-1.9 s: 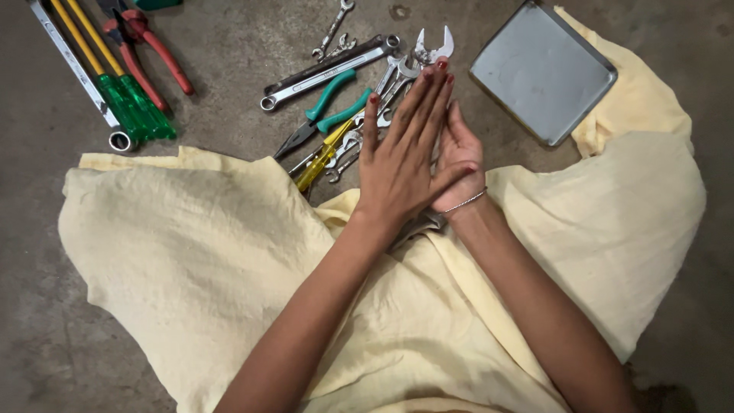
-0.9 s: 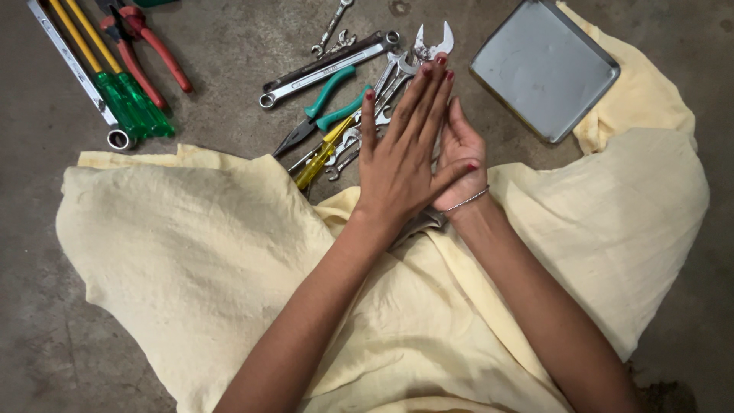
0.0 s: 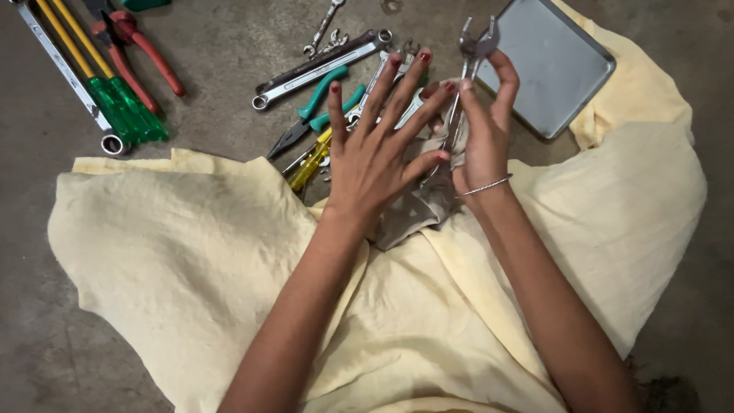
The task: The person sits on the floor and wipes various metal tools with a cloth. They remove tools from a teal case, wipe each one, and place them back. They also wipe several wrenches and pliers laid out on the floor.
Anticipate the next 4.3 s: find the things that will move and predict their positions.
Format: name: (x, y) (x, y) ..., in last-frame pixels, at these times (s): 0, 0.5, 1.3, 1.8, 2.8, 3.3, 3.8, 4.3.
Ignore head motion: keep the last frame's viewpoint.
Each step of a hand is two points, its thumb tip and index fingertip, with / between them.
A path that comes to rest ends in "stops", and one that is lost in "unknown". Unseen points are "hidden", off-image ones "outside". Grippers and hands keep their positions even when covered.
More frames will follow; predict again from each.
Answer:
large open-ended steel wrench: (455, 109) (453, 110) (449, 107) (459, 116) (460, 126) stops
left hand: (457, 158)/(448, 82) (458, 161)/(457, 93) (456, 162)/(446, 91) (452, 166)/(456, 101) (449, 171)/(461, 102) (447, 174)/(461, 103) (441, 178)/(457, 108) (448, 174)/(456, 111)
right hand: (468, 84)/(488, 53) (465, 82)/(469, 55) (452, 93)/(464, 55) (467, 99)/(450, 74) (465, 105)/(446, 89) (466, 107)/(448, 100) (459, 109)/(449, 106) (460, 107)/(449, 105)

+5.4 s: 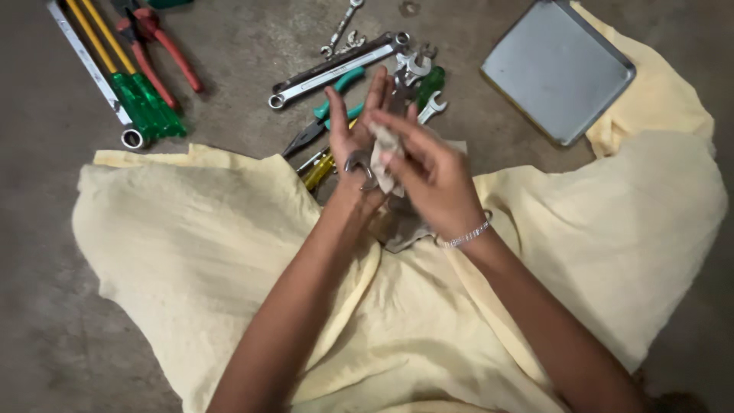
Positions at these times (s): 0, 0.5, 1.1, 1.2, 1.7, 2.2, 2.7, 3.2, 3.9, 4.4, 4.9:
large open-ended steel wrench: (382, 128) (403, 122) (405, 129) (396, 134) (395, 127) (375, 116) (387, 127) (387, 124) (382, 127) (380, 123) (429, 146)
grey wiping cloth: (404, 178) (406, 168) (434, 167) (412, 206) (428, 168) (416, 169) (420, 186) (415, 138) (415, 158) (420, 150) (448, 177)
left hand: (322, 91)/(387, 66) (314, 95)/(419, 70) (313, 94)/(430, 74) (309, 96)/(421, 75) (305, 88)/(417, 73) (289, 93)/(390, 64) (298, 92)/(405, 67) (295, 91)/(405, 62) (290, 89)/(397, 56) (317, 77)/(391, 45) (352, 80)/(428, 53)
right hand: (387, 160)/(378, 118) (394, 176)/(402, 130) (466, 96)/(441, 51) (423, 133)/(401, 100) (453, 101)/(424, 48) (361, 206)/(324, 183) (439, 117)/(410, 80) (388, 184)/(349, 163) (430, 147)/(403, 100) (368, 179)/(365, 137) (500, 79)/(483, 72)

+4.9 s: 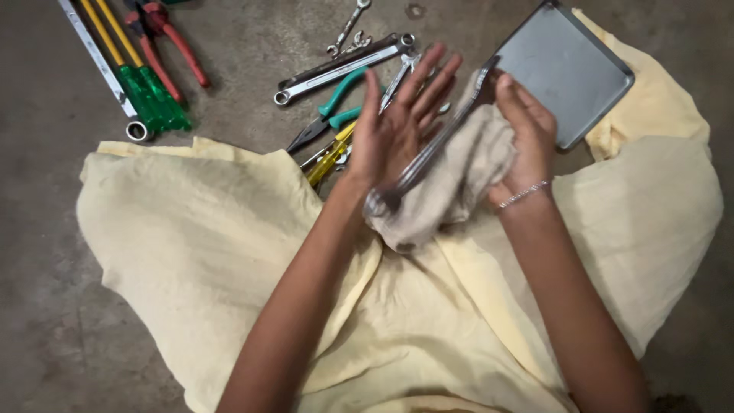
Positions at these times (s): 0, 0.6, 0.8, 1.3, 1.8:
large open-ended steel wrench: (436, 143) (396, 124) (396, 130) (395, 136) (392, 125)
grey wiping cloth: (453, 174) (459, 125) (411, 141) (411, 179) (419, 178)
left hand: (364, 75)/(437, 51) (316, 78)/(405, 48) (319, 80)/(409, 54) (319, 90)/(408, 72) (305, 84)/(403, 59)
right hand: (509, 79)/(491, 72) (523, 76)/(534, 50) (356, 198)/(350, 142) (417, 124)/(409, 79) (418, 102)/(413, 60)

